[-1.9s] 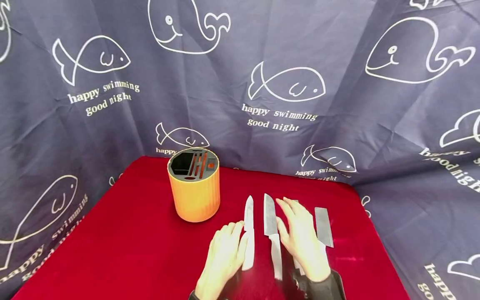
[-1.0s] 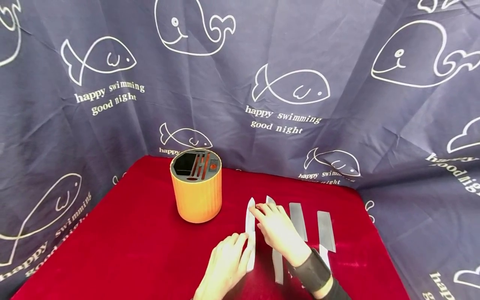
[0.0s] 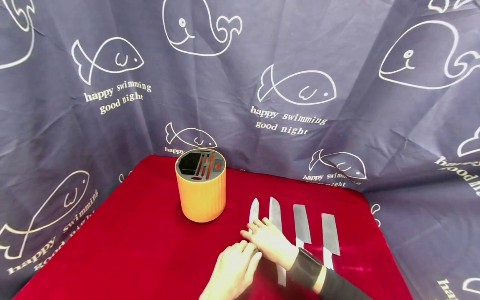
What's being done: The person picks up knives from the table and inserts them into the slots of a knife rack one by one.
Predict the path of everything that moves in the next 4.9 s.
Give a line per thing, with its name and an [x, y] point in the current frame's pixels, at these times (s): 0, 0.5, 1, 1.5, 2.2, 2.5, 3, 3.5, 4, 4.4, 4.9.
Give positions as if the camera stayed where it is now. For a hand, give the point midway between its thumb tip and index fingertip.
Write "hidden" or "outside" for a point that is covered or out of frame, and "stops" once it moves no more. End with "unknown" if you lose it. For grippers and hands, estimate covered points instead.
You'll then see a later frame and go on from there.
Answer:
small white-handled knife: [253, 232] [253, 232] [253, 232] [254, 232] [251, 229] [250, 225] [251, 217] [256, 209] [262, 201] [262, 203] [261, 206]
left hand: [256, 256] [264, 267] [272, 277] [272, 277] [273, 275] [273, 273] [270, 268] [260, 248] [252, 226] [253, 220] [255, 218]
right hand: [245, 241] [247, 247] [248, 256] [250, 257] [246, 251] [245, 245] [248, 227] [255, 213] [258, 203] [258, 209] [255, 209]

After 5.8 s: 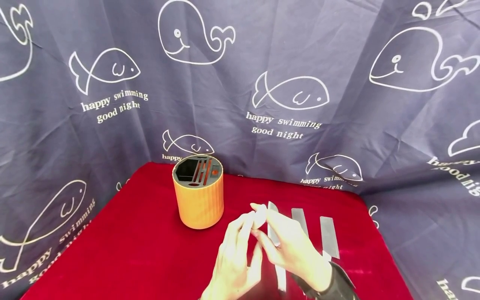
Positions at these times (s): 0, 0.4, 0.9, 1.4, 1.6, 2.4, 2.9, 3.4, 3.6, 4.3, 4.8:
small white-handled knife: [258, 221] [258, 225] [257, 226] [257, 225] [255, 222] [235, 197] [221, 173] [207, 155] [205, 149] [203, 138] [202, 138]
left hand: [255, 232] [256, 236] [253, 232] [252, 227] [250, 223] [235, 199] [222, 174] [207, 155] [207, 150] [199, 134] [196, 131]
right hand: [251, 224] [251, 231] [250, 237] [248, 229] [248, 228] [254, 223] [252, 224] [253, 225] [255, 224] stops

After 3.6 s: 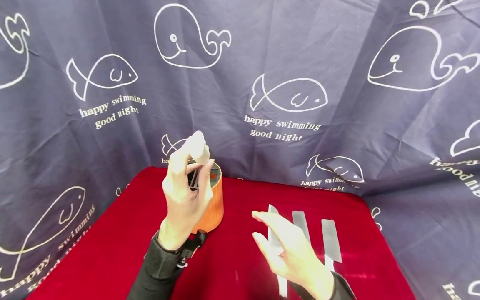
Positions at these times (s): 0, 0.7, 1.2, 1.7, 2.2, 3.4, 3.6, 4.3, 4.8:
small white-handled knife: [199, 154] [197, 143] [197, 142] [198, 146] [199, 146] [203, 150] [204, 151] [205, 154] [205, 156]
left hand: [201, 155] [193, 139] [191, 135] [193, 136] [192, 138] [199, 140] [200, 142] [201, 144] [203, 146]
right hand: [253, 229] [255, 229] [255, 230] [255, 230] [258, 230] [261, 229] [258, 230] [242, 241] [221, 199]

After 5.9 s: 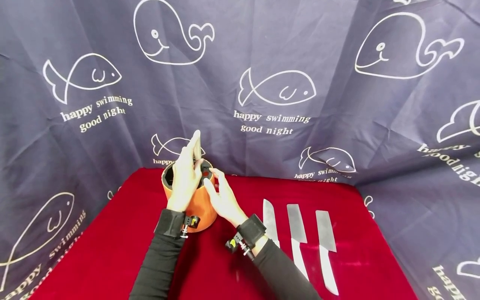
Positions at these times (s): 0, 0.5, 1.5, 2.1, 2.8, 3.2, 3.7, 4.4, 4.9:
left hand: [196, 147] [195, 146] [192, 158] [194, 158] [201, 153] [217, 168] [235, 203] [247, 240] [256, 266]
right hand: [204, 176] [204, 176] [204, 178] [204, 178] [216, 170] [234, 176] [256, 194] [269, 227] [270, 238]

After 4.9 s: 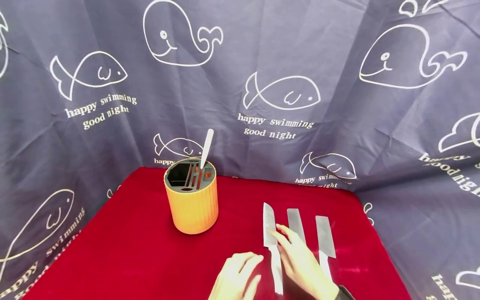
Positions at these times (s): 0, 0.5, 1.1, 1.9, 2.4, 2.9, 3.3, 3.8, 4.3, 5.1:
white-handled santoku knife: [272, 246] [272, 246] [272, 246] [273, 246] [274, 245] [278, 235] [277, 227] [280, 218] [278, 212] [277, 212]
left hand: [259, 269] [269, 287] outside outside [277, 296] [278, 291] [275, 280] [272, 268] [268, 261] [259, 236]
right hand: [272, 241] [272, 260] [274, 266] [278, 265] [279, 265] [283, 251] [284, 241] [282, 227] [278, 221] [276, 204]

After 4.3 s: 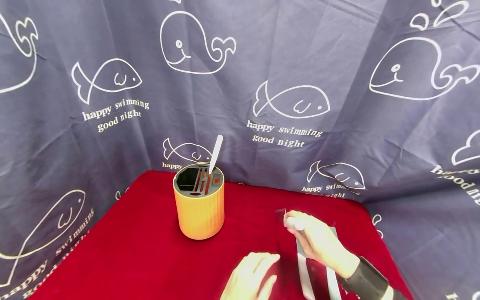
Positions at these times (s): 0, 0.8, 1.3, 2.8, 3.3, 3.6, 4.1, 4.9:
white-handled santoku knife: [287, 219] [287, 218] [278, 220] [267, 240] [260, 245] [256, 245] [243, 237] [234, 217]
left hand: [276, 268] [269, 242] [273, 238] [268, 251] [260, 249] [254, 248] [243, 237] [235, 219]
right hand: [286, 228] [286, 210] [276, 214] [262, 234] [254, 240] [248, 242] [244, 231] [237, 170]

